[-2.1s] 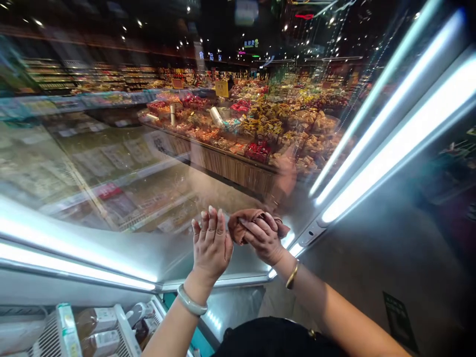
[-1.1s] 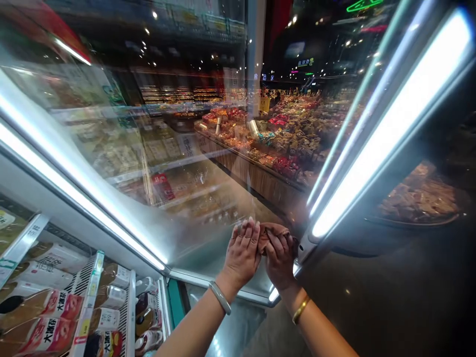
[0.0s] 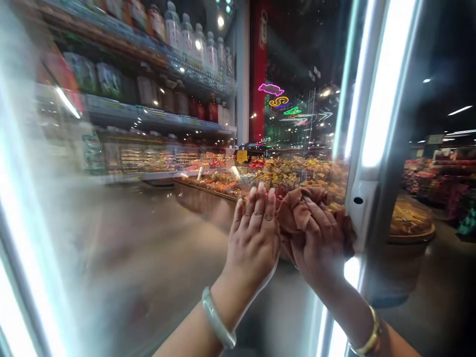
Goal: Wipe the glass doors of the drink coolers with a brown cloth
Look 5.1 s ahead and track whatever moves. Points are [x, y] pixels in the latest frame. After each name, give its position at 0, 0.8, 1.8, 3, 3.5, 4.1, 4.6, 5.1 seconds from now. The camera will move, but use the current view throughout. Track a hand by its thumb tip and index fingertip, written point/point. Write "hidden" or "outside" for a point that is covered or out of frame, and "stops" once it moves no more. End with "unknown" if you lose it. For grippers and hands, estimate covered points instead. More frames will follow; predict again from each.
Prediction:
brown cloth: [311, 220] [273, 225] [224, 226] [133, 202] [115, 185] [126, 244] [164, 263] [199, 270]
left hand: [274, 227]/[277, 196] [227, 227]/[224, 198] [166, 237]/[163, 206] [91, 256]/[82, 220] [60, 274]/[44, 235] [66, 309]/[54, 276] [109, 311]/[100, 285] [142, 321]/[134, 304]
right hand: [292, 226]/[298, 210] [256, 238]/[248, 223] [202, 239]/[189, 225] [97, 227]/[85, 212] [69, 199]/[55, 182] [105, 272]/[90, 259] [149, 289]/[132, 277] [186, 290]/[170, 281]

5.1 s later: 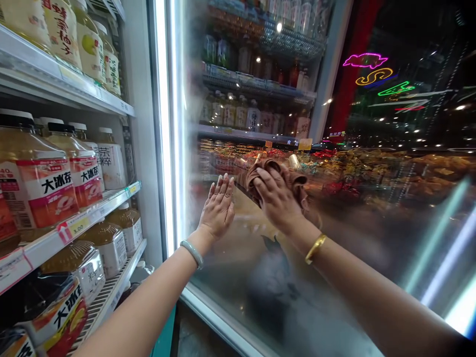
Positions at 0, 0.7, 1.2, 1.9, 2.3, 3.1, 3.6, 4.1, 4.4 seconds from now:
brown cloth: [277, 183] [307, 224] [328, 231] [362, 276] [346, 316] [315, 266] [271, 234] [237, 232] [224, 198]
left hand: [232, 204]/[234, 182] [272, 226]/[279, 202] [286, 228]/[292, 205] [309, 253]/[320, 227] [312, 283]/[328, 261] [269, 284]/[275, 262] [235, 270]/[235, 248] [220, 252]/[219, 233] [210, 244]/[208, 224]
right hand: [264, 196]/[254, 183] [291, 233]/[284, 219] [307, 241]/[303, 227] [344, 277]/[341, 265] [347, 327]/[325, 316] [302, 277]/[297, 261] [263, 250]/[255, 237] [230, 245]/[220, 234] [215, 213]/[207, 205]

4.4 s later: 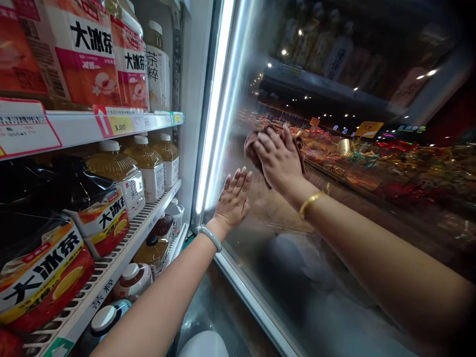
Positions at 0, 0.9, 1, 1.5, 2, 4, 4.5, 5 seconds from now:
brown cloth: [274, 151] [241, 178] [244, 153] [264, 239] [295, 264] outside hidden hidden
left hand: [244, 200]/[249, 176] [217, 189]/[214, 169] [217, 188]/[213, 168] [239, 244]/[239, 220] [252, 261]/[257, 236] outside unknown
right hand: [258, 167]/[249, 155] [233, 184]/[226, 178] [232, 159]/[226, 153] [250, 246]/[242, 239] [290, 284]/[274, 271] outside unknown

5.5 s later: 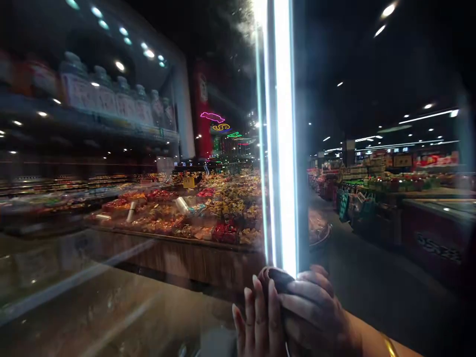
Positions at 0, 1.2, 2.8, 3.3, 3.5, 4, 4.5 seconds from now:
left hand: [272, 315]/[271, 287] [347, 228]/[344, 180] unknown

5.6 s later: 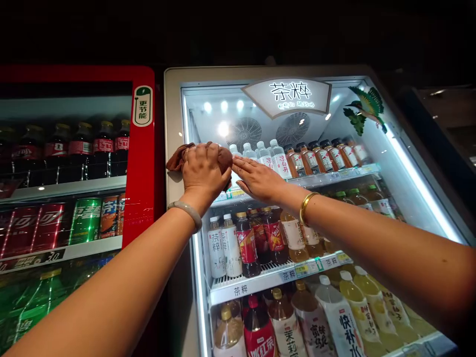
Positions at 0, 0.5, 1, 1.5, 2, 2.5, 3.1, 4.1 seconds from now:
brown cloth: [199, 161] [237, 142] [247, 134] [246, 129] [260, 131] [263, 130] [263, 129] [274, 151]
left hand: [229, 164]/[217, 147] [262, 147]/[251, 130] [272, 139]/[263, 122] [273, 138]/[264, 121] [280, 139]/[273, 121] [285, 140]/[280, 123] [281, 138]/[274, 117] [287, 162]/[290, 142]
right hand: [238, 179]/[227, 165] [281, 152]/[270, 140] [286, 146]/[275, 136] [289, 144]/[279, 131] [290, 142]/[279, 131] stops

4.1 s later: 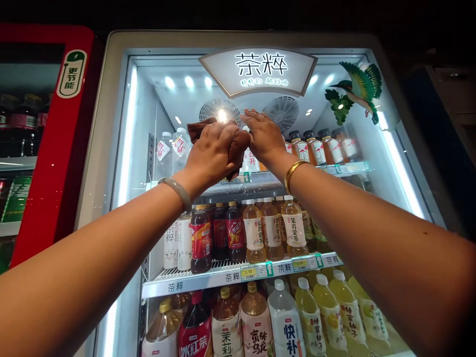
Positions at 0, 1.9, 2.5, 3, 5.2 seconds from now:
brown cloth: [219, 139] [286, 133] [300, 131] [316, 106] [342, 115]
left hand: [237, 153]/[240, 129] [310, 150]/[316, 125] [321, 147]/[320, 124] [335, 117]/[333, 82] [317, 131]/[310, 110]
right hand: [247, 127]/[238, 116] [308, 124]/[299, 114] [328, 114]/[314, 109] [340, 106]/[333, 86] [338, 112]/[344, 103]

